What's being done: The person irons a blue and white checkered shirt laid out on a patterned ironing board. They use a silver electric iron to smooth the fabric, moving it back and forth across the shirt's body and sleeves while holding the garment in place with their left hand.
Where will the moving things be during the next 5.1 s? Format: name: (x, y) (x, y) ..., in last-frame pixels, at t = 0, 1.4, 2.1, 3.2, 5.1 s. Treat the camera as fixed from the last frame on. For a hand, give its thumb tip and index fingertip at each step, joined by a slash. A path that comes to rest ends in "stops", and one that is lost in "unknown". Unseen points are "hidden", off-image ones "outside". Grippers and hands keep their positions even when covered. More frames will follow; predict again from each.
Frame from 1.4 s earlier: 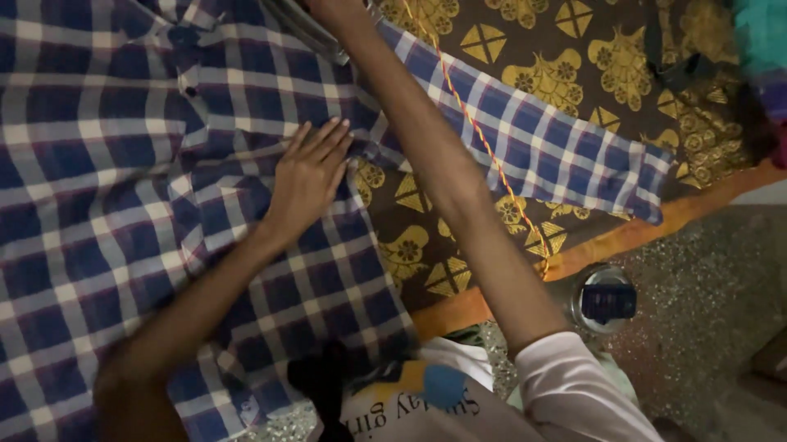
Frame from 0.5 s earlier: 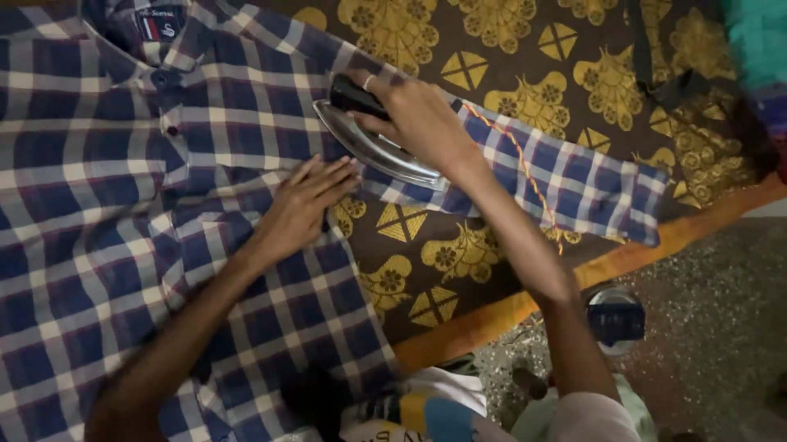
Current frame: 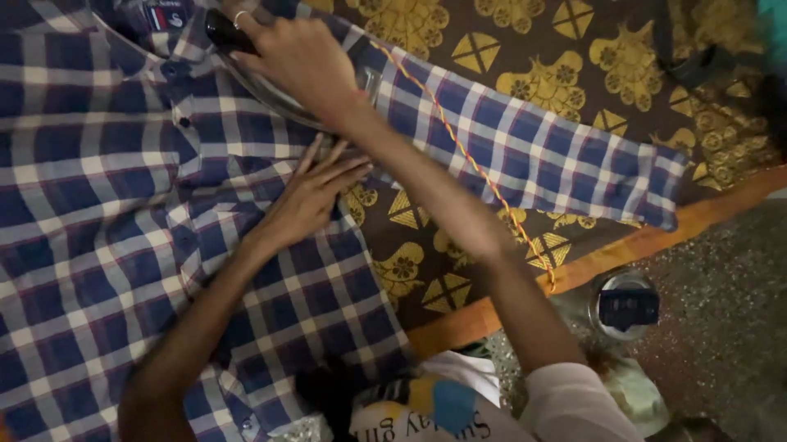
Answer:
silver electric iron with black handle: (293, 74) (363, 81) (367, 89) (366, 94) (348, 66)
left hand: (330, 190)/(367, 165) (329, 186)/(339, 166) (330, 183)/(341, 161) (339, 170)/(349, 158) (322, 172)/(338, 160)
right hand: (235, 59)/(231, 1) (331, 38)/(354, 14) (335, 55)/(346, 9) (331, 69)/(334, 21) (328, 20)/(346, 7)

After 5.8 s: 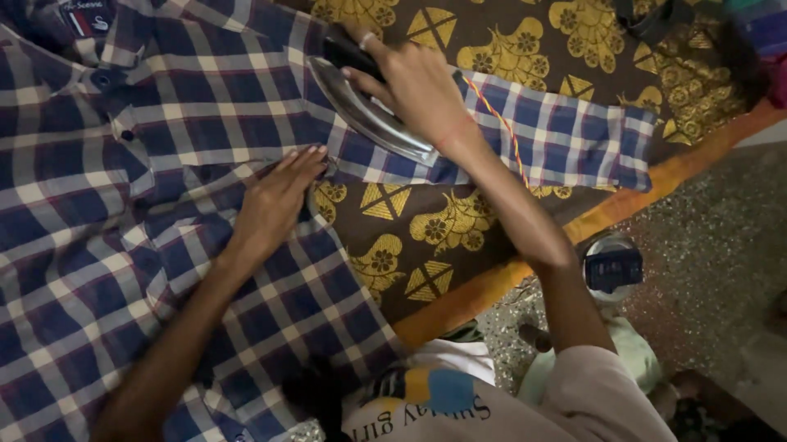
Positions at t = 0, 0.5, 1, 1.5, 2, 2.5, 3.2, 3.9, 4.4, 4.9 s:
silver electric iron with black handle: (381, 101) (364, 99) (347, 97) (332, 87) hidden hidden (379, 82) (316, 37) (312, 67) (324, 90)
left hand: (303, 181)/(318, 161) (303, 175)/(314, 155) (297, 187)/(324, 151) (303, 178)/(318, 141) (305, 177)/(326, 143) (300, 182)/(325, 144) (300, 171)/(326, 133) (319, 175)/(337, 148) (368, 236)/(374, 191) (379, 259)/(385, 210)

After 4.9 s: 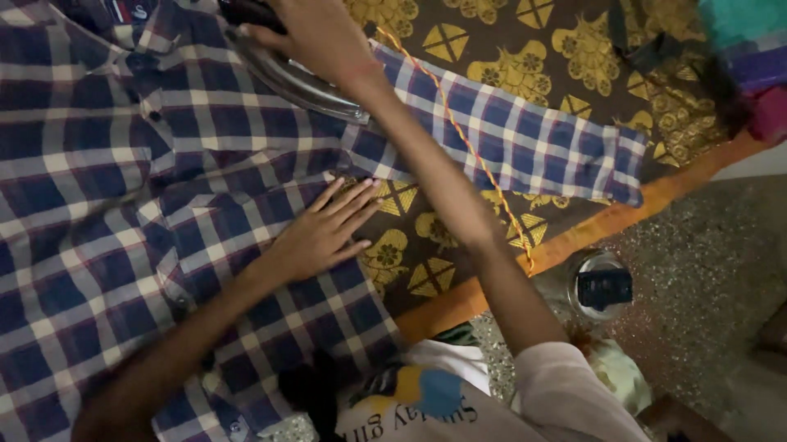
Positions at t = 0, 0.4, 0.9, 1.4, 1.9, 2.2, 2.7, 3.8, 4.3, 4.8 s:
silver electric iron with black handle: (327, 78) (335, 94) (386, 137) (356, 72) (396, 108) (421, 131) (591, 166) (437, 97) (417, 90) (398, 83)
left hand: (372, 246)/(381, 198) (369, 245)/(379, 204) (364, 266)/(384, 233) (365, 260)/(383, 238) (375, 283)/(393, 237) (405, 344)/(433, 296) (431, 407)/(468, 342) (247, 43)/(219, 2) stops

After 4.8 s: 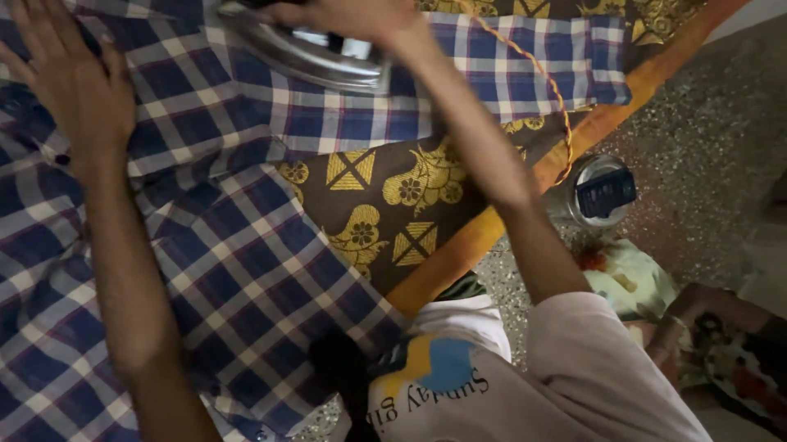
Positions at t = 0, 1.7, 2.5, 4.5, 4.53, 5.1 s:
silver electric iron with black handle: (314, 43) (338, 62) (498, 86) (336, 75) (344, 83) (444, 95)
left hand: (105, 33)/outside (111, 48)/(88, 16) (345, 125)/(347, 114) (20, 73)/(24, 77) (22, 79)/(30, 75) (76, 84)/(71, 68)
right hand: (282, 8)/outside (308, 55)/(336, 21) (487, 91)/(527, 58) (285, 76)/(305, 39) (310, 89)/(325, 45) (426, 119)/(434, 60)

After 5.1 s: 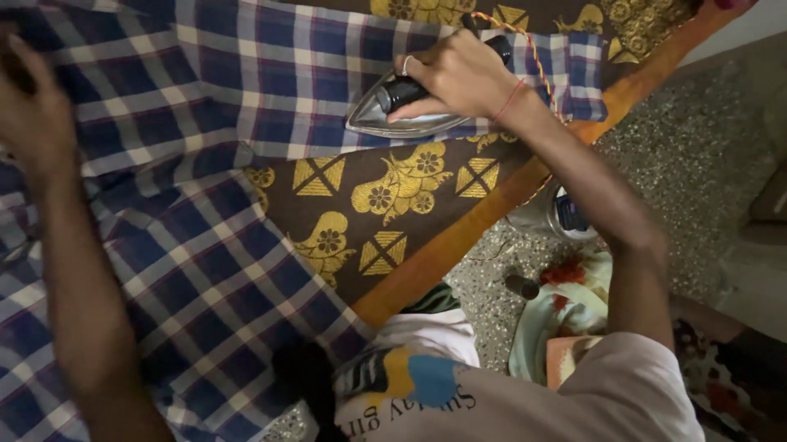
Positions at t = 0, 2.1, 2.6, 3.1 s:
silver electric iron with black handle: (418, 96) (418, 90) (460, 88) (496, 87)
right hand: (399, 120)/(410, 60) (417, 80)/(456, 82) unknown

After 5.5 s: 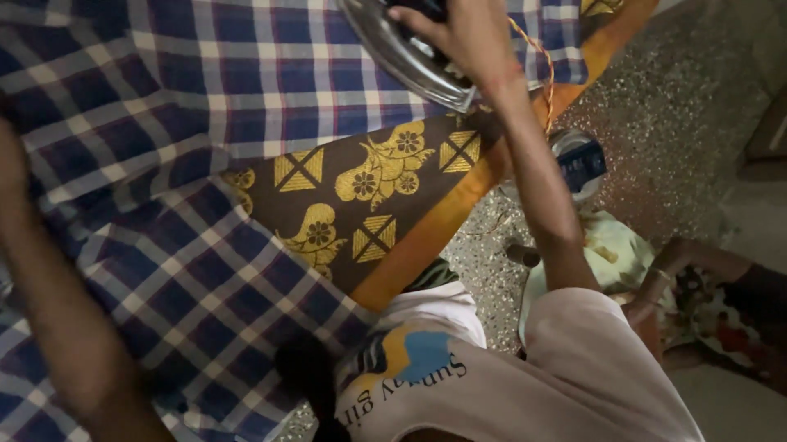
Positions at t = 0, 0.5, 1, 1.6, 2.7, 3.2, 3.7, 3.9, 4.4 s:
silver electric iron with black handle: (414, 43) (456, 61) (425, 74) (269, 60) (181, 60) (272, 51) (324, 94) (353, 65) (400, 56)
right hand: (399, 22)/outside (453, 64)/(484, 29) (410, 98)/(437, 46) (203, 40)/(265, 17) (130, 58)/(132, 18) (206, 24)/outside (312, 114)/(314, 49) (326, 62)/(363, 21) (367, 5)/(420, 24)

